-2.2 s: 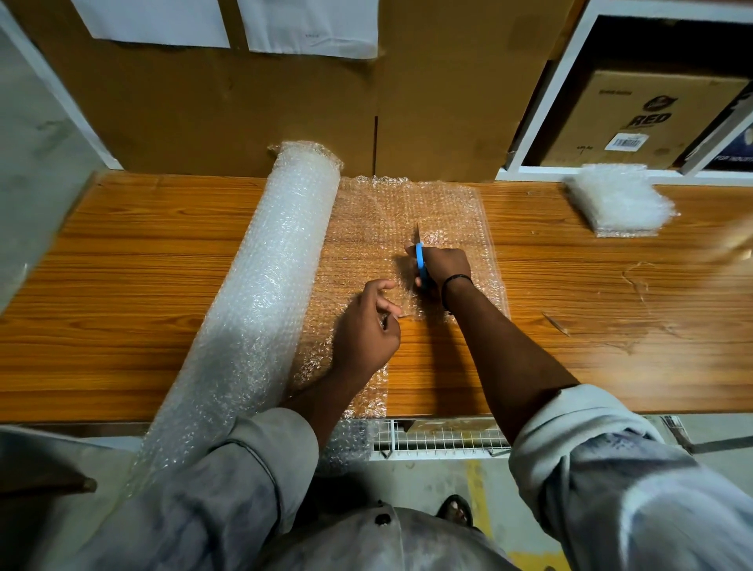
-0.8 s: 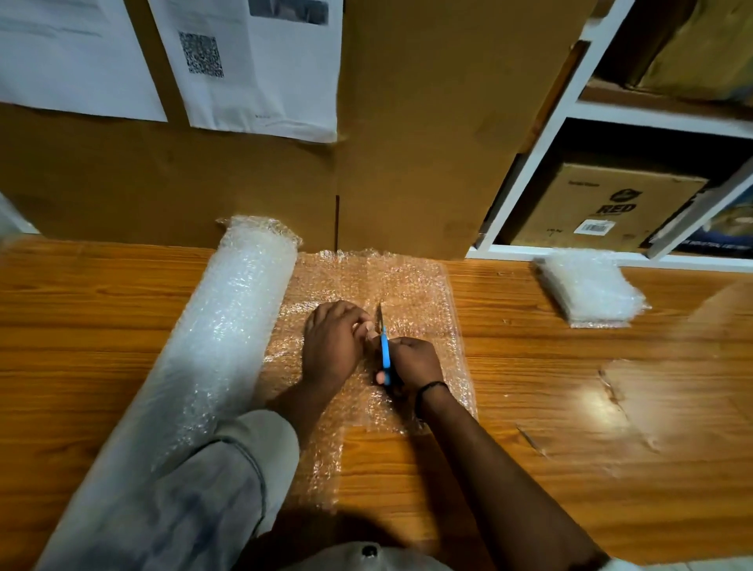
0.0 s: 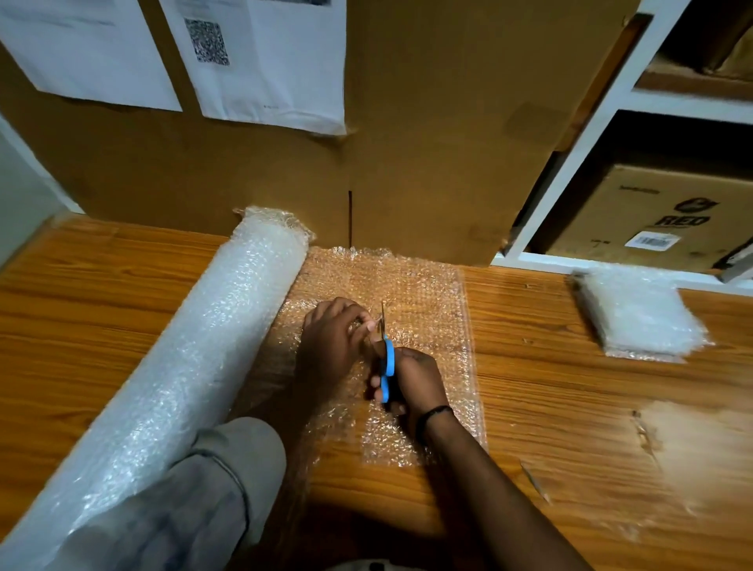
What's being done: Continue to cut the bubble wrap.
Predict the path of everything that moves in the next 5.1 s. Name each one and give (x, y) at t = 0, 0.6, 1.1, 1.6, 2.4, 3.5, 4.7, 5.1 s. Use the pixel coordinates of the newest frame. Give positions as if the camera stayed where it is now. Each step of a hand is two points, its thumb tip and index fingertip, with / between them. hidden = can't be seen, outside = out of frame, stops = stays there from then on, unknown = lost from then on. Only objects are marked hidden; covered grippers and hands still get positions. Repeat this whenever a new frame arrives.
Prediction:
blue-handled scissors: (387, 351) (371, 334) (372, 321) (377, 316) (376, 315) (376, 312) (384, 295) (391, 288)
left hand: (362, 323)/(362, 321) (354, 336)/(365, 321) (355, 328)/(360, 313) (359, 326)/(362, 306) (355, 323)/(360, 309) (353, 314)/(353, 313) stops
right hand: (370, 344)/(371, 368) (367, 335)/(364, 351) (365, 315)/(368, 339) (375, 320)/(372, 336) (373, 315)/(373, 336) (365, 302)/(364, 326) (371, 294)/(376, 312) (373, 283)/(384, 306)

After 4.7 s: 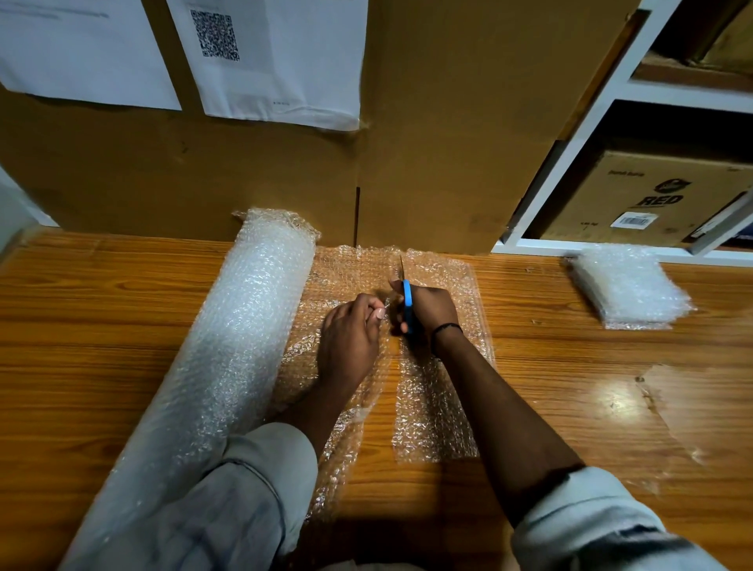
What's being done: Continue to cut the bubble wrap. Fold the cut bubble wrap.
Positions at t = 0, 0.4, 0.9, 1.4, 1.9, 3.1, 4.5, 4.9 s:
blue-handled scissors: (406, 288) (410, 281) (418, 283) (440, 332) (486, 360) (589, 410) stops
cut piece of bubble wrap: (438, 363) (438, 363) (438, 363) (438, 363) (458, 362) (470, 378) (463, 356) (457, 356)
left hand: (373, 314)/(374, 310) (374, 312)/(376, 310) (376, 313)/(377, 312) (399, 329)/(391, 326) (443, 397)/(438, 357) (444, 424)/(443, 421) (423, 377)/(408, 322) (416, 389)/(408, 328)
right hand: (391, 288)/(395, 306) (389, 278)/(400, 300) (393, 279)/(404, 300) (434, 330)/(434, 339) (473, 354)/(472, 352) (507, 455)/(513, 436) (494, 390)/(513, 345) (490, 379)/(508, 346)

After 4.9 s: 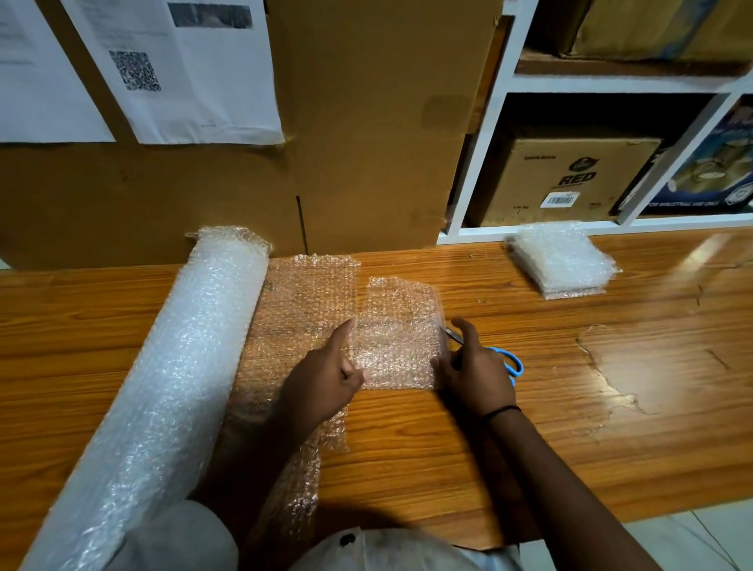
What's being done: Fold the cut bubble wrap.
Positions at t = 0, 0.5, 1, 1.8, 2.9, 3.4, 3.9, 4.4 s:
cut piece of bubble wrap: (400, 337) (404, 335) (407, 334) (403, 334) (398, 349) (411, 360) (404, 334) (442, 316)
left hand: (368, 373)/(354, 317) (382, 388)/(381, 360) (368, 355)/(371, 358) (386, 353)/(353, 294) (390, 359)/(380, 321) (389, 363)/(384, 327) (379, 344)/(364, 313) (427, 308)/(422, 277)
right hand: (438, 357)/(452, 324) (435, 391)/(434, 368) (438, 384)/(436, 357) (427, 320)/(439, 303) (396, 333)/(391, 312) (406, 341)/(412, 321) (406, 319)/(421, 308) (479, 300)/(488, 274)

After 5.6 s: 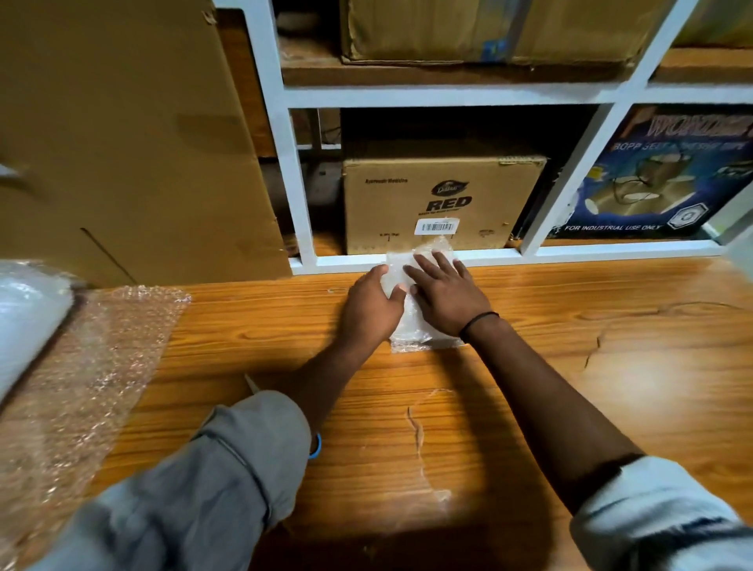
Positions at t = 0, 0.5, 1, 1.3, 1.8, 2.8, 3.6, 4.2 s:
blue-handled scissors: (314, 444) (314, 444) (314, 444) (314, 444) (314, 444) (314, 444) (273, 438) (391, 389)
cut piece of bubble wrap: (416, 285) (419, 293) (420, 294) (416, 294) (420, 302) (415, 299) (423, 303) (423, 303)
left hand: (401, 286)/(385, 266) (406, 290)/(391, 291) (404, 292)/(391, 300) (389, 294)/(371, 287) (399, 311)/(402, 270) (374, 292)/(365, 262) (256, 362)/(262, 339) (309, 389)/(311, 359)
right hand: (414, 286)/(407, 262) (427, 271)/(420, 248) (436, 282)/(416, 259) (413, 294)/(415, 271) (411, 305)/(421, 275) (409, 294)/(423, 265) (266, 461)/(266, 427) (366, 436)/(379, 423)

